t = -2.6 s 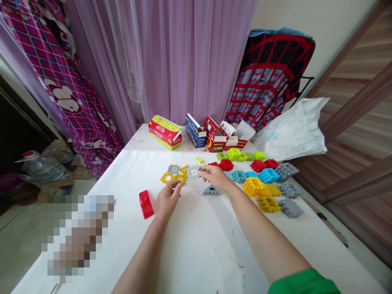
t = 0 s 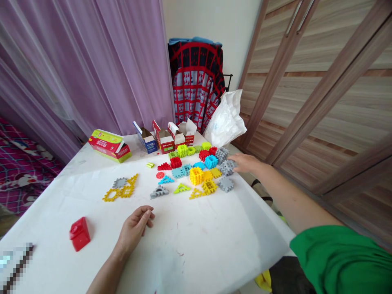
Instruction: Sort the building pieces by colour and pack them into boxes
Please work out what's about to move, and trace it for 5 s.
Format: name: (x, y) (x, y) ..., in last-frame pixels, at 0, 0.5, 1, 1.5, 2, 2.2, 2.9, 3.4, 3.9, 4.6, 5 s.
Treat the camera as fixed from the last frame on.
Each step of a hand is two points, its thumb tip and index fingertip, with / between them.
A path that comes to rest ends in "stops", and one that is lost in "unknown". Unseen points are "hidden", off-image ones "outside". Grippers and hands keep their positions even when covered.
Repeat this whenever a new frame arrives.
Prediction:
yellow square piece with round hole: (111, 195) (111, 195) (111, 195) (128, 200) (125, 203) (147, 210) (168, 212) (209, 184) stops
yellow square frame piece: (126, 191) (126, 191) (126, 191) (126, 191) (126, 191) (126, 191) (126, 191) (126, 191) (126, 191) (130, 196) (158, 214)
left hand: (152, 210)/(152, 210) (152, 210)/(152, 211) (132, 203)/(133, 200) (131, 204)/(130, 199) (115, 200)/(125, 203) (142, 202)/(145, 209) (166, 203)/(166, 210) (144, 204)/(152, 207) (132, 201)/(141, 204) (133, 195)/(134, 195) (154, 204)/(155, 212)
right hand: (233, 170)/(227, 161) (234, 171)/(226, 161) (184, 188)/(179, 189) (180, 200)/(173, 200) (181, 199)/(175, 200) (176, 204)/(171, 195) (171, 219)/(164, 203) (217, 191)/(210, 179) (217, 190)/(209, 178) (186, 208)/(181, 210) (173, 221)/(169, 202)

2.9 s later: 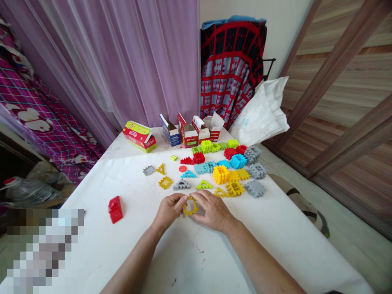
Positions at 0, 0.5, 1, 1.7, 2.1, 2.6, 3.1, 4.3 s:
yellow square piece with round hole: (190, 207) (235, 185) (234, 187) (234, 187) (234, 187) (234, 187) (234, 187) hidden
yellow square frame piece: (165, 182) (165, 182) (165, 182) (152, 184) (177, 207) (191, 218) (197, 211) (233, 185)
left hand: (189, 197)/(188, 204) (168, 194)/(174, 199) (158, 190)/(164, 193) (157, 184)/(158, 184) (177, 196)/(177, 203) (195, 211)/(197, 205) (197, 210)/(194, 195) (162, 191)/(160, 189)
right hand: (192, 213)/(187, 197) (244, 194)/(237, 179) (244, 193)/(235, 178) (209, 206)/(203, 207) (194, 217)/(192, 197) (197, 222)/(193, 210) (201, 219)/(197, 199) (241, 192)/(237, 174)

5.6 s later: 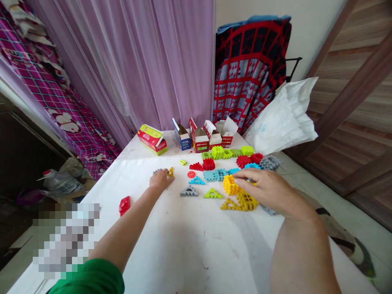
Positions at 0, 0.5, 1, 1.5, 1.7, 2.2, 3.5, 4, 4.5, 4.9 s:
yellow triangle piece: (171, 172) (171, 174) (174, 185) (208, 207) (212, 215) (227, 205) (230, 205) stops
solid grey square piece: (157, 171) (157, 171) (157, 171) (157, 171) (157, 171) (157, 171) (157, 171) (159, 173) (165, 178) (191, 198)
left hand: (174, 177)/(169, 175) (169, 179)/(168, 178) (172, 187)/(174, 187) (200, 205)/(199, 199) (207, 215)/(205, 214) (218, 204)/(212, 206) (226, 212)/(224, 205) (163, 178)/(159, 170) (163, 178)/(164, 180) (185, 190)/(185, 195)
right hand: (236, 179)/(230, 180) (235, 178)/(228, 177) (200, 191)/(195, 186) (213, 201)/(206, 199) (212, 207)/(206, 202) (256, 170)/(249, 168) (259, 178)/(253, 175) (258, 179)/(253, 176) (256, 180)/(251, 177) (220, 200)/(217, 184)

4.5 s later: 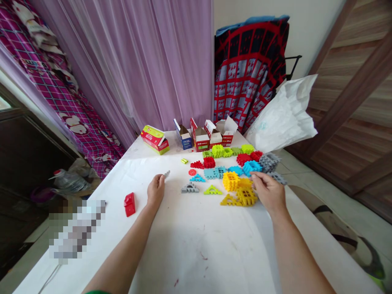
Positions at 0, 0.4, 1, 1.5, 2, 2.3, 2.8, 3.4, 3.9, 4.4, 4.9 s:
solid grey square piece: (166, 175) (190, 192) (209, 199) (278, 193) (270, 195) (268, 194) (265, 195) (262, 194) (271, 198) stops
left hand: (165, 175)/(165, 178) (184, 185)/(185, 191) (200, 190)/(202, 194) (179, 194)/(179, 191) (181, 196)/(182, 193) (182, 196)/(182, 192) (182, 197)/(182, 192) (183, 198)/(183, 193) (183, 197)/(183, 193) (182, 198)/(184, 193) (150, 199)/(145, 189)
right hand: (253, 176)/(249, 173) (219, 195)/(216, 179) (212, 209)/(208, 189) (286, 202)/(283, 187) (280, 204)/(274, 186) (267, 198)/(276, 184) (268, 199)/(270, 189) (255, 196)/(259, 184) (239, 193)/(245, 187) (228, 194)/(227, 189) (206, 213)/(202, 213)

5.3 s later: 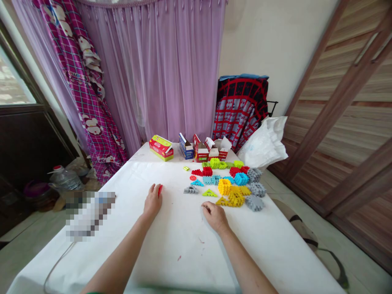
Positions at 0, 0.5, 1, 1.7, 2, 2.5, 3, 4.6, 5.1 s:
red plastic block: (160, 190) (181, 190) stops
red and lime cardboard box: (161, 148) (161, 148) (161, 148) (161, 148) (161, 148) (161, 148) (161, 148) (155, 152) (165, 169)
left hand: (159, 193)/(160, 185) (177, 184)/(177, 180) (176, 187)/(176, 183) (176, 186)/(174, 183) (177, 188)/(175, 184) (177, 187)/(176, 184) (167, 153)/(156, 149) (148, 148)/(148, 147) (142, 158)/(145, 160)
right hand: (205, 208)/(201, 208) (205, 207)/(201, 207) (206, 208)/(201, 209) (198, 200)/(196, 201) (199, 202)/(195, 204) stops

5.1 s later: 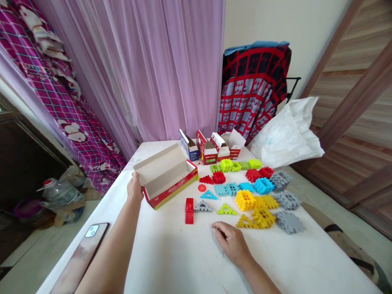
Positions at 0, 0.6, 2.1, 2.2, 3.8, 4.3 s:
red and lime cardboard box: (167, 177) (172, 188) (172, 197) (179, 196) (182, 196) (181, 193)
left hand: (136, 174)/(141, 174) (155, 182)/(157, 169) (164, 197)/(164, 184) (166, 198)/(164, 187) (177, 187)/(175, 180) (173, 187)/(177, 180)

